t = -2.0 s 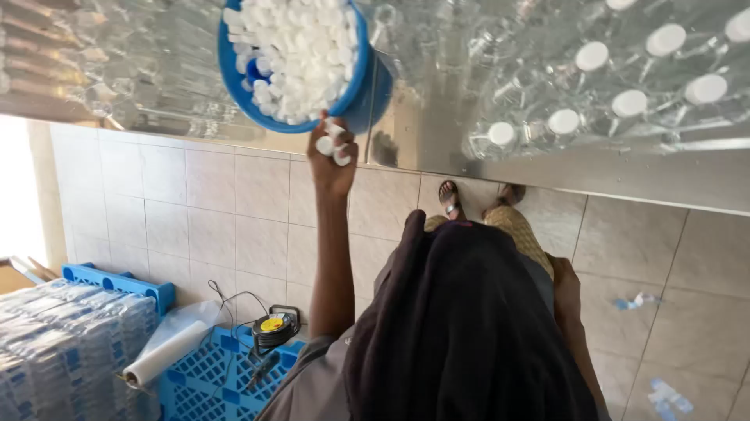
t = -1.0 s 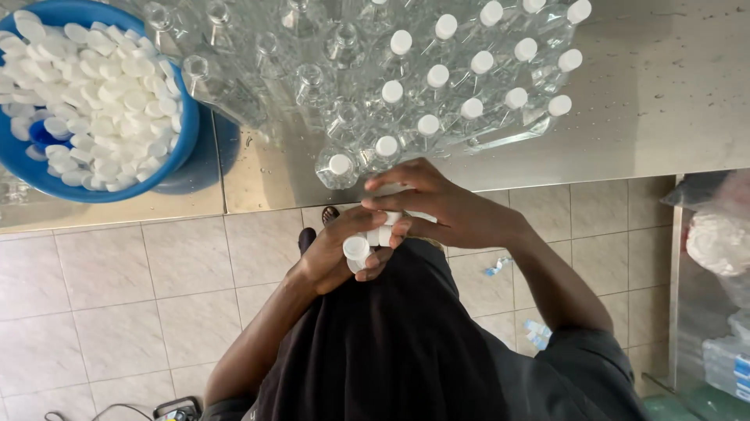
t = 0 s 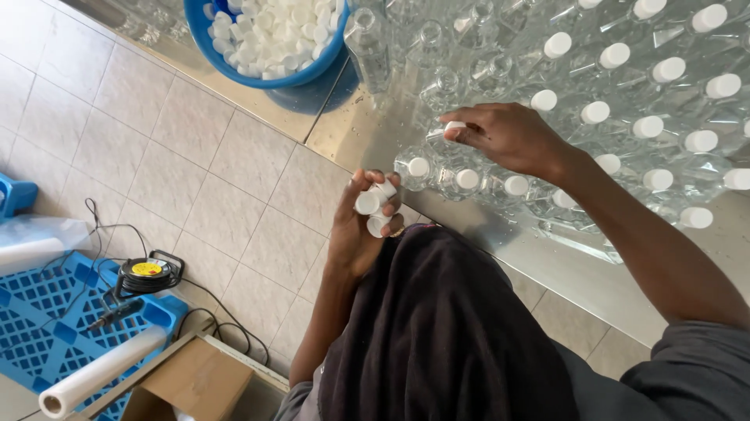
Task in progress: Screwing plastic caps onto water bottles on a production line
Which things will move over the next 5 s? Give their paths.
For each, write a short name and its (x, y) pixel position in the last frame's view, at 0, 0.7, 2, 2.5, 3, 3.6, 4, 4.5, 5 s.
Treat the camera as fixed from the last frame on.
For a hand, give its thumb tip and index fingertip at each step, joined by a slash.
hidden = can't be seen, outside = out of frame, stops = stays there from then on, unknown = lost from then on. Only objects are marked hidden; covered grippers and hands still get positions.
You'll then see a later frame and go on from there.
first handful of white caps: (376, 207) (367, 178) (394, 126) (402, 128) (344, 113) (340, 115) (360, 124) (337, 120) (358, 118)
white bottle cap: hidden hidden hidden (442, 89) (449, 73) (452, 80) (448, 74) (444, 67) (444, 67)
white bottle cap: hidden hidden hidden hidden hidden hidden (395, 74) outside outside
left hand: (358, 175)/(384, 178) (368, 141)/(382, 152) (404, 106)/(413, 93) (431, 105)/(432, 85) (355, 81)/(372, 83) (350, 83)/(385, 82) (382, 69)/(419, 90) (341, 79)/(347, 103) (373, 84)/(390, 93)
right hand: (447, 128)/(442, 122) (407, 145)/(413, 118) (502, 54)/(496, 61) (443, 95)/(441, 75) (451, 68)/(454, 65) (450, 71)/(464, 56) (391, 86)/(399, 67) outside outside

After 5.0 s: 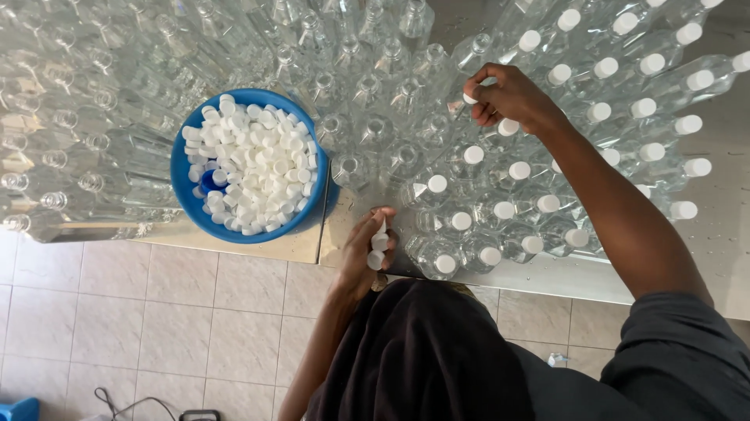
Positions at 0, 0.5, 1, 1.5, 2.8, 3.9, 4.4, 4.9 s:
first handful of white caps: (379, 246) (390, 242) (379, 243) (357, 248) hidden hidden hidden hidden
white bottle cap: hidden (396, 212) (477, 46) (477, 43) (475, 36) stops
white bottle cap: hidden hidden hidden hidden (371, 238) (405, 142) (398, 150) (397, 151)
black cloth: (422, 357) (422, 357) (422, 357) (422, 357) (422, 357) (422, 357) (418, 343) (407, 227)
left hand: (380, 214)/(395, 214) (380, 202)/(398, 204) (380, 208)/(383, 211) (366, 235)/(353, 219) (364, 242)/(355, 213) (408, 137)/(410, 132) (386, 162)/(393, 141) (373, 398)/(398, 321)
right hand: (468, 90)/(470, 93) (429, 169)/(424, 150) (463, 59)/(470, 34) (469, 38)/(468, 41) (429, 121)/(435, 111) (478, 406)/(413, 362) (506, 418)/(506, 415) (473, 237)/(472, 244)

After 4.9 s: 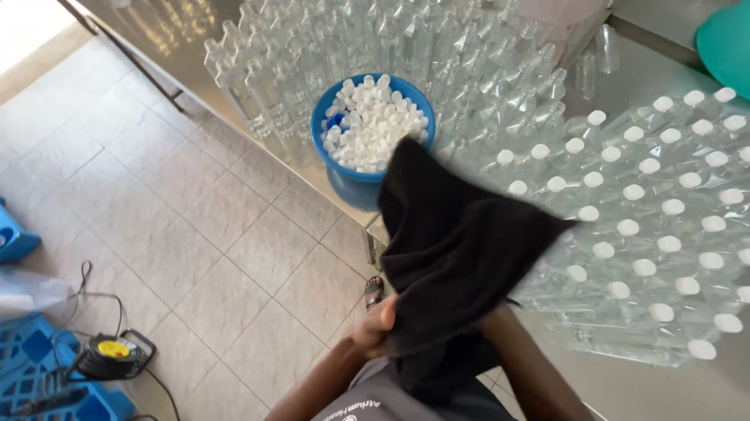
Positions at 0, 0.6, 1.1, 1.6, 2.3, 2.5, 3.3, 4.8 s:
second handful of white caps: hidden hidden hidden hidden hidden hidden (370, 124) (393, 171)
black cloth: (457, 251) (432, 386) outside outside (344, 206) stops
left hand: (390, 319)/(431, 289) (346, 387)/(390, 379) outside/(369, 413) outside (405, 171)/(392, 138) (409, 167)/(405, 141) (370, 102)/(374, 110) (395, 142)/(409, 165)
right hand: (529, 257)/(526, 262) (460, 385)/(423, 367) outside (467, 395)/(447, 385) (395, 279)/(409, 262) (405, 292)/(416, 271) (408, 214)/(409, 201) (464, 145)/(460, 144)

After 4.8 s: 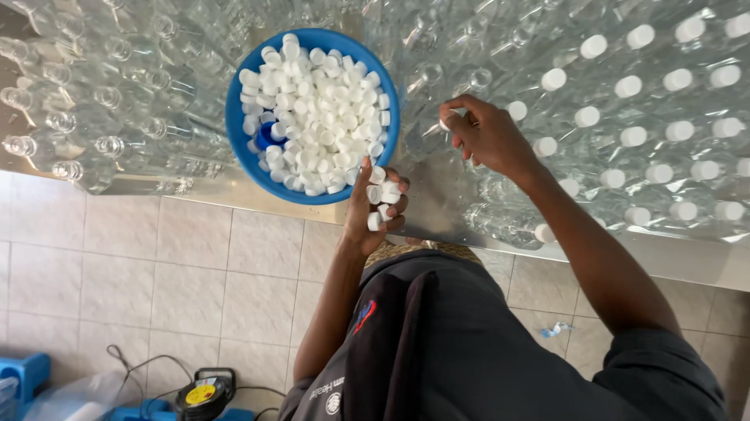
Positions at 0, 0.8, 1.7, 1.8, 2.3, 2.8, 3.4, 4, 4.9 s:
second handful of white caps: (382, 196) (416, 207) (377, 187) (383, 185) (410, 198) (423, 210) (386, 204) (401, 199) (405, 211)
white bottle cap: hidden (421, 171) (475, 76) (474, 75) (468, 73) (480, 71) stops
white bottle cap: hidden hidden hidden hidden hidden (445, 183) (518, 25) (519, 28) (526, 24)
left hand: (364, 158)/(397, 178) (405, 159)/(443, 176) (379, 164)/(386, 158) (386, 161)/(393, 155) (419, 166)/(443, 157) (431, 174)/(452, 190) (384, 169)/(391, 183) (400, 163)/(406, 176) (408, 165)/(432, 166)
right hand: (450, 118)/(442, 115) (419, 179)/(410, 161) (469, 66)/(464, 69) (468, 66)/(462, 69) (467, 68)/(468, 54) (441, 197)/(432, 179) (516, 19)/(513, 15) (518, 25)/(511, 25) (439, 153)/(435, 140)

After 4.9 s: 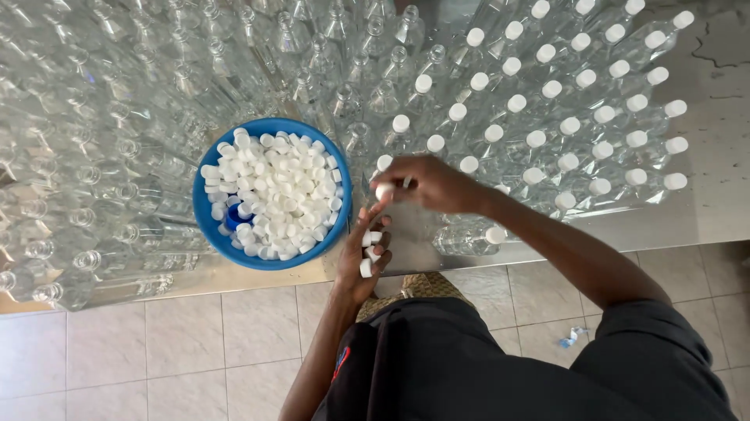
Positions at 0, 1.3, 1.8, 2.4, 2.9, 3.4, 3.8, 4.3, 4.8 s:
second handful of white caps: (370, 251) (393, 239) (394, 246) (360, 250) (345, 276) (353, 256) (355, 260) (354, 261) (344, 280)
white bottle cap: (384, 191) (435, 55) stops
white bottle cap: hidden hidden (389, 220) (362, 121) (360, 130) stops
white bottle cap: hidden hidden hidden hidden hidden hidden (360, 220) (375, 138) (379, 84)
left hand: (361, 211)/(383, 208) (372, 204)/(399, 212) (356, 202)/(401, 212) (348, 220)/(356, 225) (333, 241)/(340, 243) (337, 225)/(353, 209) (359, 228)/(351, 204) (346, 219)/(354, 204) (334, 240)/(340, 233)
right hand: (382, 194)/(376, 184) (428, 48)/(430, 49) (384, 245)/(382, 217) (362, 137)/(354, 121) (357, 123)/(351, 126) (350, 126)/(350, 126) (354, 188)/(348, 173) (373, 155)/(359, 147) (374, 82)/(372, 77)

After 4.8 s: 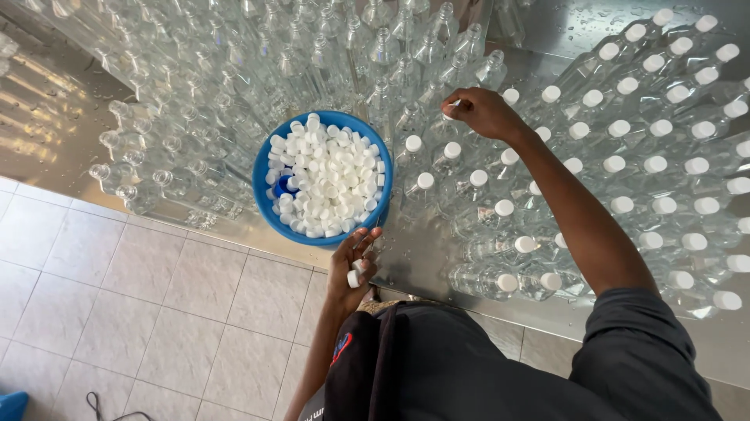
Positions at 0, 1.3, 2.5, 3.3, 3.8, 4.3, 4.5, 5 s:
white bottle cap: hidden hidden (409, 156) (475, 88) hidden hidden hidden (474, 85)
white bottle cap: hidden hidden (365, 254) (357, 249) (376, 237) (375, 233) (380, 236) (383, 209)
left hand: (360, 235)/(367, 231) (363, 226)/(364, 225) (364, 257)/(360, 231) (351, 241)/(349, 239) (368, 229)/(371, 228) (363, 234)/(366, 224) (371, 242)/(372, 226) (355, 239)/(372, 234)
right hand: (446, 109)/(446, 104) (446, 106)/(455, 90) (422, 169)/(420, 146) (485, 75)/(482, 79) unknown

